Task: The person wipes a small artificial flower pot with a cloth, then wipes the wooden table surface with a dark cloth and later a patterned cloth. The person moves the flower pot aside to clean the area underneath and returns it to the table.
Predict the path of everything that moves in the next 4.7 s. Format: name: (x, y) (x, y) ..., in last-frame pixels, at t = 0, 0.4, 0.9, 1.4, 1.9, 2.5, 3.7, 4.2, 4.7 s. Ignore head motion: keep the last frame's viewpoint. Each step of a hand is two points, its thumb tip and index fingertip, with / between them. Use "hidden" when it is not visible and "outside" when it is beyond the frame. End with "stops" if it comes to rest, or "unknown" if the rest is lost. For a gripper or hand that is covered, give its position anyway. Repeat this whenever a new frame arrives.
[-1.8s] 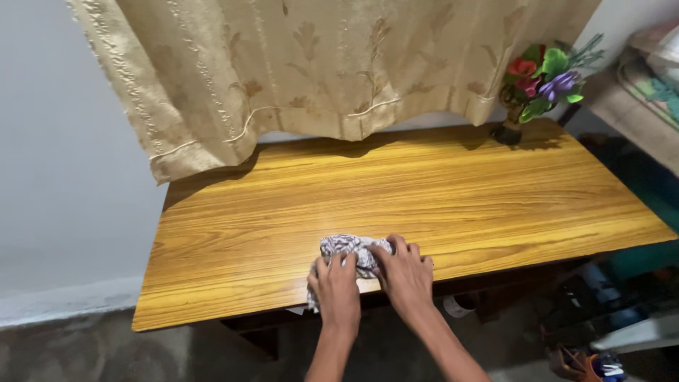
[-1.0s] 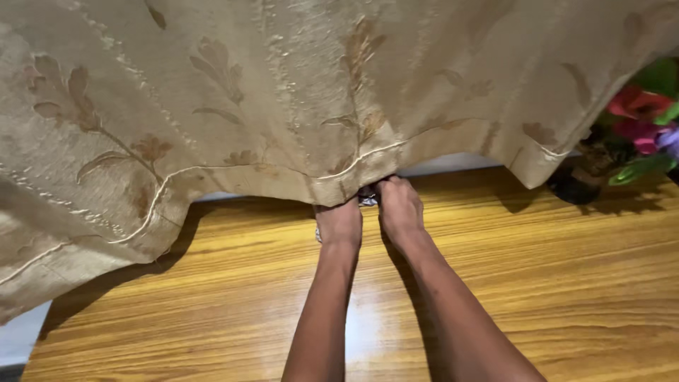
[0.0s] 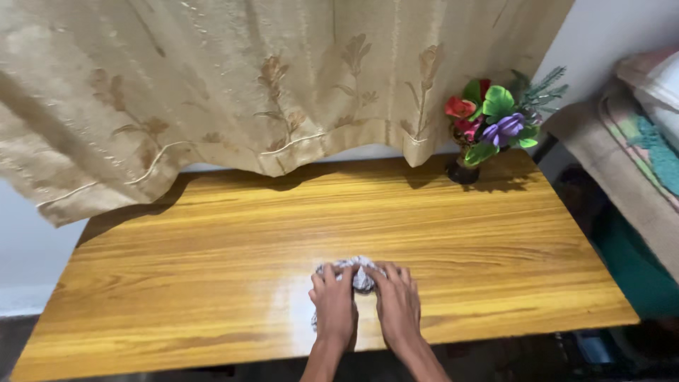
patterned cloth: (352, 275) (367, 188) (396, 212) (472, 297) (486, 196) (513, 206) (184, 203) (185, 284) (453, 288)
left hand: (344, 295)/(356, 266) (367, 202)/(372, 180) (394, 235)/(399, 211) (478, 313)/(484, 288) (494, 197)/(485, 185) (525, 224)/(520, 203) (177, 215)/(184, 208) (197, 306)/(189, 280) (458, 318)/(458, 290)
right hand: (379, 288)/(367, 267) (393, 196)/(380, 182) (428, 230)/(408, 210) (509, 320)/(494, 290) (506, 196)/(502, 190) (538, 227)/(530, 203) (173, 207)/(201, 189) (194, 302)/(195, 278) (483, 312)/(478, 281)

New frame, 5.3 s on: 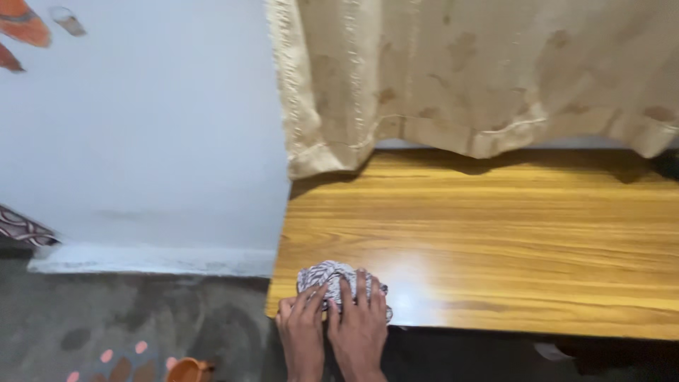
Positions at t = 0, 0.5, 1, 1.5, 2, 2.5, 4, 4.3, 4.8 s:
patterned cloth: (334, 283) (305, 195) (303, 195) (300, 195) (367, 284) (571, 292) (358, 213) (286, 214) (306, 201)
left hand: (327, 305)/(330, 283) (288, 204)/(297, 195) (308, 169)/(307, 161) (293, 208)/(300, 198) (358, 308)/(367, 282) (563, 309)/(573, 290) (339, 238)/(347, 222) (265, 235)/(273, 219) (335, 187)/(333, 182)
right hand: (337, 299)/(350, 276) (304, 207)/(314, 192) (318, 173)/(330, 167) (308, 207)/(314, 193) (386, 300)/(383, 277) (586, 313)/(589, 290) (364, 229)/(369, 209) (289, 222)/(290, 205) (353, 177)/(354, 170)

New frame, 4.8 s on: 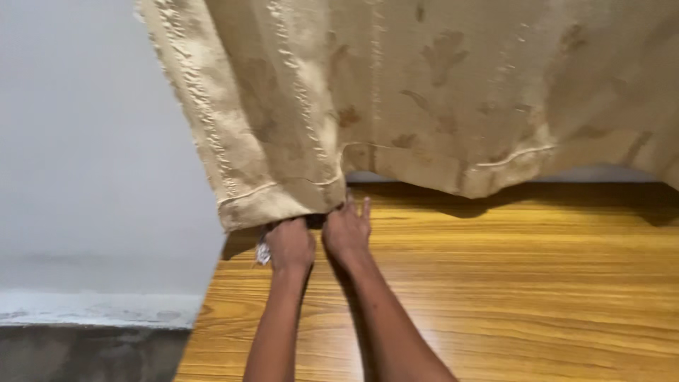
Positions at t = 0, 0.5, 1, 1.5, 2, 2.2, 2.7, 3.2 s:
patterned cloth: (269, 249) (521, 214) (581, 259) (270, 315) (552, 279) (607, 295) (256, 368) outside
left hand: (304, 230)/(302, 223) (528, 226)/(528, 208) (590, 288)/(591, 262) (254, 366)/(269, 324) (528, 306)/(543, 278) (582, 318)/(594, 295) outside/(240, 352) outside
right hand: (324, 217)/(326, 208) (550, 222)/(546, 207) (608, 275)/(606, 253) (289, 327)/(297, 297) (591, 305)/(581, 281) (639, 325)/(629, 298) outside/(282, 365) outside

